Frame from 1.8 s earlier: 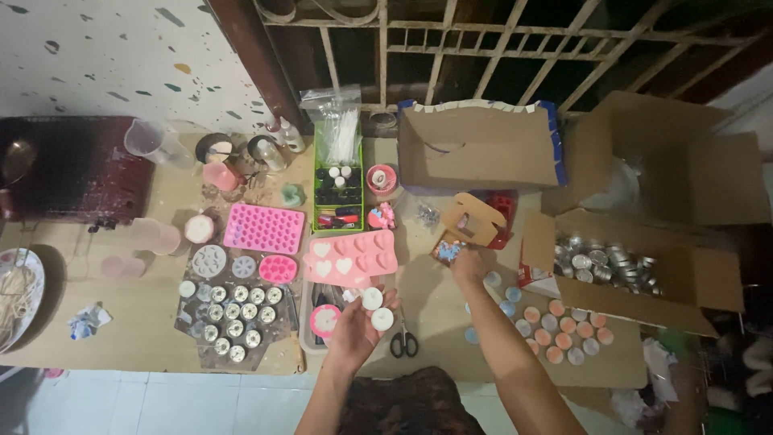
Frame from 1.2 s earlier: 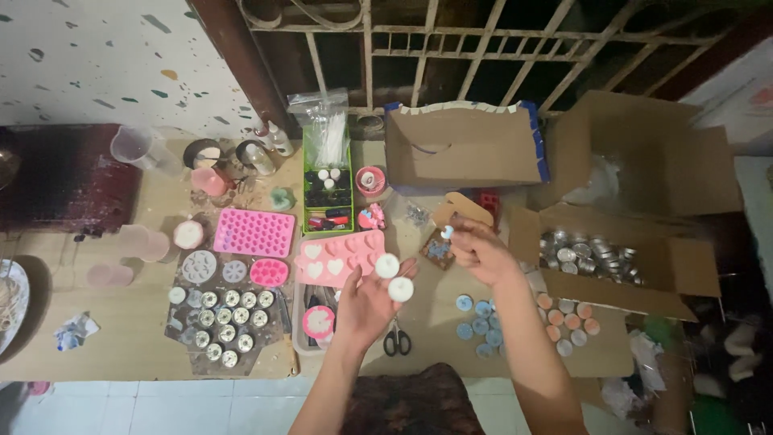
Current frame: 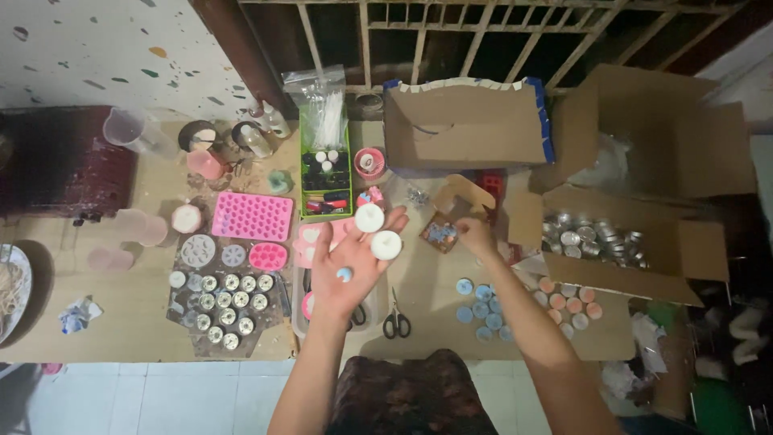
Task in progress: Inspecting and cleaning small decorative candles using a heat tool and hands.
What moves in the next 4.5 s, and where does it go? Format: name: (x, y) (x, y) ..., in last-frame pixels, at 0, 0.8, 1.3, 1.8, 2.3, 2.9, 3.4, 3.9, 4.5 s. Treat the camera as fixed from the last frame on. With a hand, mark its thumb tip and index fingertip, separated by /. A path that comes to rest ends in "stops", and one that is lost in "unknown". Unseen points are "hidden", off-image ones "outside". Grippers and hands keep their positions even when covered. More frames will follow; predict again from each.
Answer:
white tealight candle: (370, 217) (350, 224) (408, 224) (367, 227) (327, 230) (310, 240) (317, 243) (327, 246) (333, 255)
white tealight candle: (385, 245) (368, 248) (422, 252) (457, 285) (343, 253) (327, 261) (331, 264) (342, 268) (347, 276)
blue wax crescent moon: (344, 274) (332, 278) (378, 275) (406, 287) (302, 285) (293, 291) (298, 294) (308, 296) (312, 305)
blue wax star: hidden hidden (438, 212) (395, 276) (288, 282) (279, 289) (285, 291) (295, 293) (299, 301)
left hand: (324, 222)/(380, 205) (309, 228)/(360, 210) (362, 222)/(413, 218) (402, 230)/(441, 230) (271, 233)/(333, 221) (258, 244)/(318, 224) (265, 246)/(326, 229) (279, 248)/(337, 235) (284, 257)/(341, 243)
right hand: (458, 229)/(455, 224) (440, 241)/(445, 233) (452, 209)/(444, 207) (400, 273)/(396, 260) (451, 216)/(450, 215) (438, 242)/(437, 231) (453, 222)/(449, 219) (433, 237)/(433, 233) (435, 247)/(440, 240)

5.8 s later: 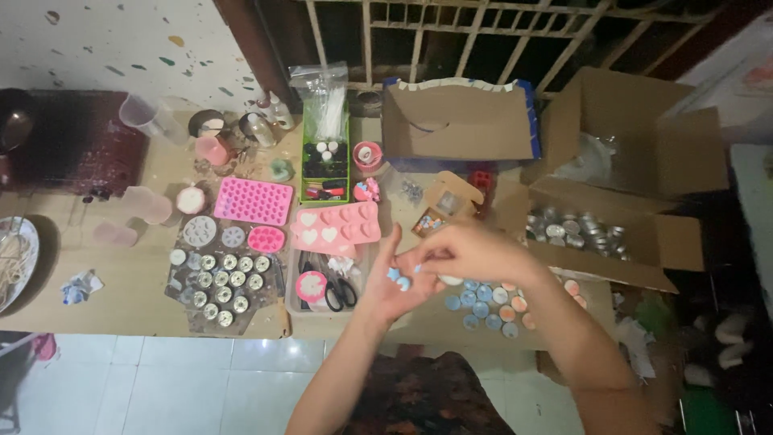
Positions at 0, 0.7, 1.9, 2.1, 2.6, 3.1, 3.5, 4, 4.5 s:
white tealight candle: hidden (471, 249) outside outside outside outside outside outside outside
white tealight candle: (451, 279) hidden outside outside outside outside outside outside outside
blue wax crescent moon: (403, 284) (430, 303) outside outside outside outside outside outside outside
blue wax star: (394, 274) (418, 293) outside outside outside outside outside outside outside
rounded blue wax piece: (418, 268) (451, 297) outside outside outside outside outside outside outside
left hand: (392, 228)/(439, 241) (420, 250)/(452, 252) outside outside outside outside outside outside outside
right hand: (424, 265)/(416, 255) (449, 310)/(432, 298) outside outside outside outside outside outside unknown

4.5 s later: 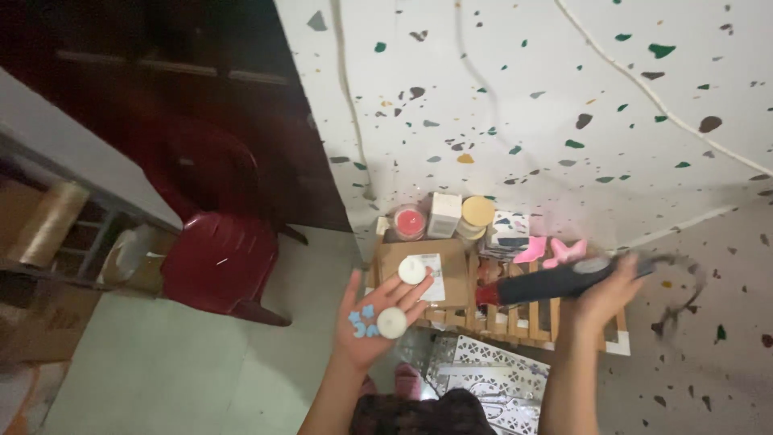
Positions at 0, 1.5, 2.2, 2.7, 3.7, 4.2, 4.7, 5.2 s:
white tealight candle: (412, 269) (379, 292) (374, 300) (372, 298) stops
white tealight candle: (391, 323) (365, 353) (360, 360) stops
blue wax crescent moon: (359, 330) (328, 366) (323, 374) stops
blue wax star: (354, 318) (321, 354) (316, 361) stops
blue wax star: (367, 312) (335, 345) (330, 352) stops
rounded blue wax piece: (372, 331) (343, 366) (337, 372) stops
black heat gun with red nozzle: (562, 282) (398, 233) (376, 244) (366, 238) (366, 239) (359, 245) stops
left hand: (352, 271)/(415, 267) (308, 300)/(383, 283) (301, 308)/(377, 288) (300, 307)/(375, 287) stops
right hand: (631, 256)/(620, 255) (384, 215)/(406, 171) (352, 229)/(375, 180) (339, 214)/(366, 175) (341, 212)/(367, 175) (332, 218)/(357, 179) (329, 216)/(355, 175) (327, 212)/(352, 177)

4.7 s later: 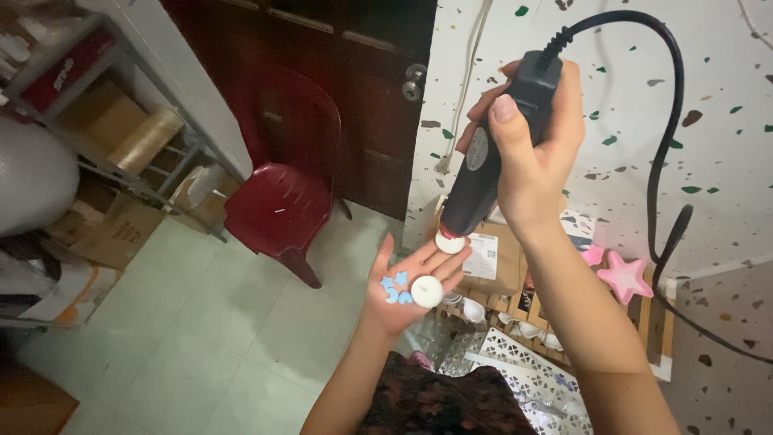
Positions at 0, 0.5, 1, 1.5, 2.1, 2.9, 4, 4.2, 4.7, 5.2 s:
white tealight candle: (449, 240) (447, 239) (447, 238) (445, 239) (446, 240) (451, 243) (483, 249) (490, 245) (483, 237) (482, 244)
white tealight candle: (426, 291) (424, 290) (424, 290) (422, 289) (423, 292) (428, 294) (455, 296) (462, 292) (459, 286) (460, 296)
blue wax crescent moon: (391, 295) (389, 295) (389, 293) (387, 294) (388, 295) (392, 297) (422, 295) (428, 290) (424, 288) (427, 297)
blue wax star: (386, 283) (384, 281) (384, 281) (383, 281) (383, 283) (388, 285) (419, 283) (424, 278) (420, 275) (421, 283)
blue wax star: (401, 278) (399, 278) (399, 276) (397, 277) (396, 278) (402, 282) (433, 280) (438, 275) (435, 272) (436, 280)
rounded blue wax piece: (405, 297) (403, 296) (402, 296) (400, 296) (401, 298) (406, 301) (435, 298) (441, 295) (437, 291) (440, 299)
black heat gun with red nozzle: (498, 145) (495, 144) (493, 140) (492, 141) (492, 142) (537, 139) (554, 280) (582, 254) stops
left hand: (384, 232)/(452, 232) (383, 233)/(451, 232) (382, 231)/(451, 230) (382, 231)/(450, 231) (381, 234)/(449, 232) (387, 236)/(454, 236) (425, 235)/(487, 244) (429, 231)/(491, 240) (420, 229)/(487, 232) (419, 242)/(470, 247)
right hand: (500, 101)/(513, 85) (498, 99)/(510, 86) (494, 97)/(507, 81) (493, 97)/(506, 81) (493, 97)/(503, 84) (574, 82)/(560, 86) (595, 296)/(577, 293) (592, 301)/(584, 311) (603, 282)/(612, 285) (464, 276)/(454, 263)

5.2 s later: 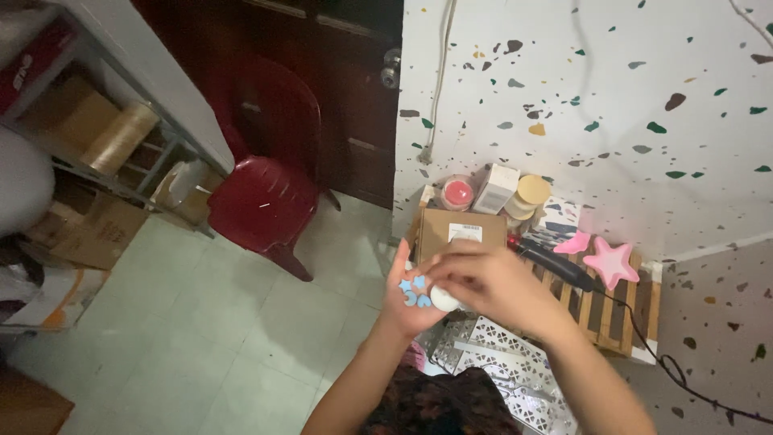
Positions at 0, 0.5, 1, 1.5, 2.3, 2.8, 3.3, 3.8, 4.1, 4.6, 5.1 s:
white tealight candle: (466, 242) (464, 250) (464, 250) (463, 249) (460, 254) (459, 252) (452, 240) (455, 243) (461, 253) (464, 256) (465, 258)
blue wax crescent moon: (411, 298) (408, 306) (407, 303) (407, 303) (404, 307) (404, 305) (402, 301) (420, 292) (476, 250) stops
blue wax star: (419, 282) (442, 266) (468, 248) (464, 253) (459, 260) (454, 252) (450, 245) (452, 247) (459, 258) (461, 261) (462, 263)
left hand: (401, 242)/(454, 246) (402, 248)/(429, 262) (397, 243)/(467, 247) (399, 242)/(467, 247) (398, 244)/(467, 248) (397, 244)/(464, 248) (389, 243)/(455, 235) (390, 246)/(453, 241) (396, 241)/(466, 249) stops
right hand: (446, 278)/(435, 264) (419, 294)/(415, 286) (477, 249)/(469, 241) (470, 252)/(469, 246) (469, 257)/(468, 247) (468, 255)/(467, 247) (410, 322)/(412, 297) (421, 312)/(423, 284) (480, 265)/(486, 243) (477, 265)/(478, 246) (480, 268)/(477, 247)

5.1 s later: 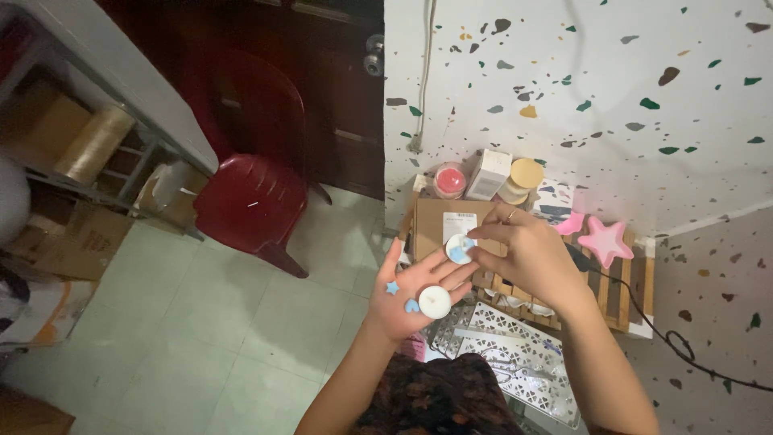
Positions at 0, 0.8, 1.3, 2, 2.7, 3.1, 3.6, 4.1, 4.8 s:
white tealight candle: (460, 249) (461, 252) (466, 253) (472, 255) (476, 234) (475, 225) stops
white tealight candle: (435, 302) (434, 304) (436, 305) (440, 307) (425, 295) (418, 279) (452, 287) (458, 260) (429, 257)
blue wax crescent moon: (469, 244) (468, 251) (471, 251) (478, 252) (479, 232) (478, 223) stops
blue wax star: (391, 288) (392, 289) (394, 289) (399, 290) (388, 286) (380, 279) (415, 281) (406, 278) (376, 286)
blue wax star: (458, 254) (457, 257) (462, 257) (468, 260) (473, 237) (472, 227) stops
rounded blue wax piece: (412, 306) (411, 307) (413, 307) (416, 309) (406, 301) (401, 289) (433, 296) (422, 294) (395, 299)
black heat gun with red nozzle: (579, 259) (579, 259) (579, 259) (579, 259) (579, 259) (579, 259) (579, 259) (579, 259) (623, 239)
left hand: (394, 238)/(463, 243) (394, 239)/(464, 244) (396, 238)/(467, 245) (399, 239)/(471, 247) (386, 244)/(447, 246) (371, 239)/(428, 226) (410, 240)/(473, 239) (406, 236)/(467, 244) (371, 242)/(437, 243)
right hand: (476, 257)/(472, 235) (479, 258)/(464, 234) (481, 255)/(472, 240) (501, 241)/(487, 228) (468, 246)/(493, 207) (482, 244)/(496, 230) (445, 303)/(475, 267) (554, 257)/(553, 260) (662, 256)/(678, 264)

